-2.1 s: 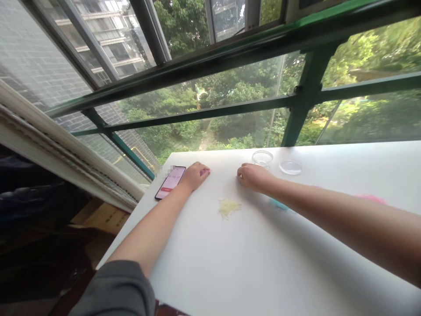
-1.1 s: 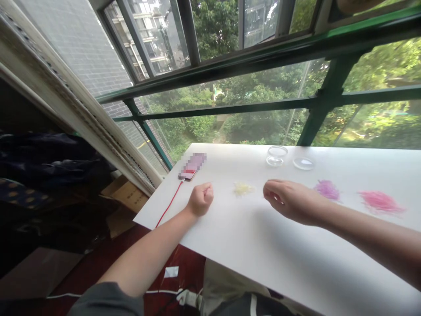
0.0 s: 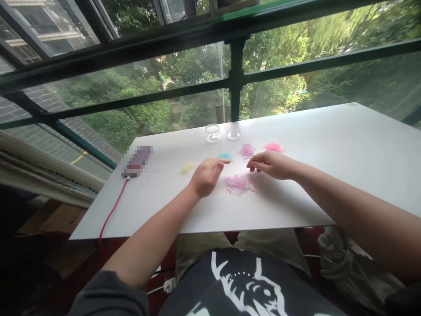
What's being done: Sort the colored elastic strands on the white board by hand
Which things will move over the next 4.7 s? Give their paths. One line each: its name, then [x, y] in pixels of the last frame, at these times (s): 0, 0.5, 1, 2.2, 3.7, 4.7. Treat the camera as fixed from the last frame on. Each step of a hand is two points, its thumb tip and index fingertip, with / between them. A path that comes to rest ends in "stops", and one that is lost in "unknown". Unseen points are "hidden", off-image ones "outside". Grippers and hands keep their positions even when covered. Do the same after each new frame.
left hand: [224, 164]/[231, 164] [203, 173]/[207, 166] [223, 168]/[221, 165] [146, 189]/[152, 189] [154, 165]/[157, 164] [224, 184]/[227, 184]
right hand: [254, 166]/[248, 170] [239, 170]/[235, 174] [248, 169]/[244, 172] [235, 178]/[238, 184] unknown

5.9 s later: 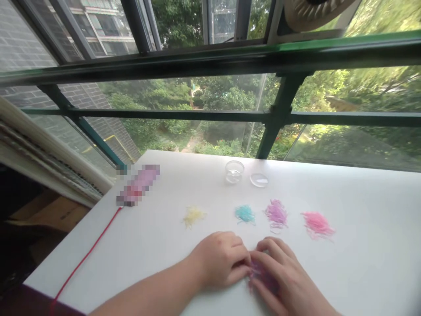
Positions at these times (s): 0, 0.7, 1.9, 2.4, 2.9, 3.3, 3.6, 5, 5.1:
left hand: [250, 271]/[248, 267] [245, 272]/[246, 270] [258, 268]/[250, 249] [243, 251]/[248, 244] [237, 251]/[249, 244] [240, 250]/[247, 242] [245, 252]/[250, 247] [271, 245]/[271, 240] [263, 252]/[267, 243]
right hand: [258, 279]/[250, 265] [255, 279]/[252, 259] [260, 252]/[259, 250] [266, 251]/[259, 246] [265, 259]/[260, 243] [281, 261]/[278, 254] [287, 291]/[277, 270] [277, 272]/[276, 270] [270, 265]/[270, 264]

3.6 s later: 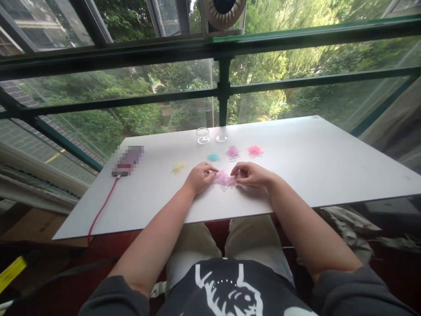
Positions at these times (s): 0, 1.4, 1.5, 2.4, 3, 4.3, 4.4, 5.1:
left hand: [214, 174]/[218, 173] [225, 161]/[227, 162] [221, 166]/[224, 162] [213, 161]/[215, 161] [213, 161]/[214, 161] [214, 161]/[214, 159] [216, 163]/[216, 160] [210, 157]/[211, 158]
right hand: [238, 182]/[233, 177] [230, 174]/[231, 175] [227, 172]/[227, 173] [217, 163]/[216, 162] [221, 161]/[221, 161] [224, 161]/[223, 162] stops

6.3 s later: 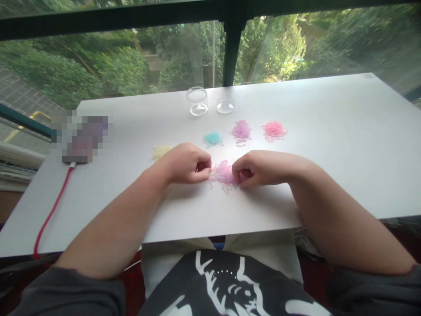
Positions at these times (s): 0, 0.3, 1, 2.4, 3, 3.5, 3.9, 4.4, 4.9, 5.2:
left hand: [205, 171]/[206, 175] [206, 170]/[206, 174] [216, 170]/[219, 165] [217, 160]/[219, 159] [215, 160]/[217, 159] [217, 160]/[218, 157] [216, 159]/[216, 159] [215, 160]/[216, 160] stops
right hand: [246, 186]/[242, 186] [245, 182]/[241, 186] [239, 172]/[238, 172] [225, 163]/[225, 158] [227, 159]/[226, 159] [227, 159]/[226, 160] [227, 160]/[226, 162] [226, 163]/[226, 162] [227, 159]/[226, 160] [227, 156]/[227, 158]

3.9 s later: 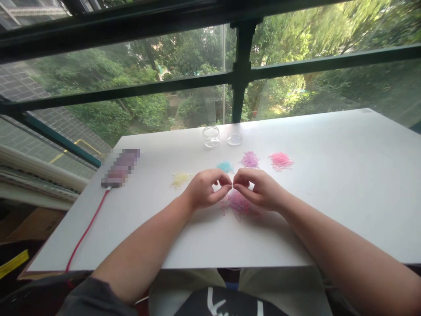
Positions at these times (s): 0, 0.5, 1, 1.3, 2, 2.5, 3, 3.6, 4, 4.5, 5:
left hand: [229, 187]/[229, 187] [228, 188]/[230, 188] [227, 187]/[229, 186] [226, 186]/[229, 185] [226, 186]/[227, 186] [222, 187]/[225, 189] [217, 183]/[218, 185] [221, 189]/[223, 190] [219, 180]/[220, 181] [213, 165]/[216, 162] [218, 181]/[225, 179]
right hand: [239, 188]/[238, 190] [238, 191]/[238, 190] [239, 187]/[238, 188] [239, 185]/[239, 186] [239, 183]/[239, 186] [239, 185]/[237, 188] [249, 172]/[249, 174] [236, 184]/[236, 187] [243, 176]/[245, 179] stops

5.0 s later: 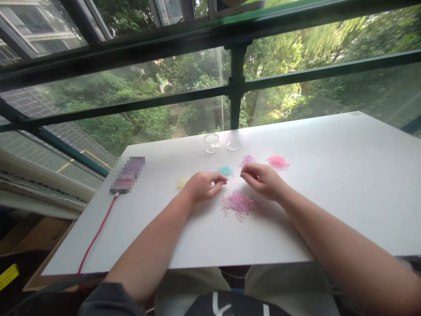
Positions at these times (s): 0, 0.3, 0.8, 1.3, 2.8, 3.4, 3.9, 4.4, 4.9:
left hand: [220, 184]/[226, 182] [223, 186]/[229, 183] [222, 203]/[230, 193] [225, 201]/[231, 194] [229, 188]/[228, 187] [232, 192]/[231, 190] [228, 188]/[229, 188] [229, 186]/[228, 187] [226, 185]/[225, 186]
right hand: [244, 177]/[245, 181] [243, 183]/[241, 187] [259, 195]/[251, 194] [260, 195]/[259, 196] [243, 192]/[240, 191] [237, 193]/[236, 193] [238, 190]/[237, 192] [239, 187]/[237, 187] [263, 173]/[262, 175]

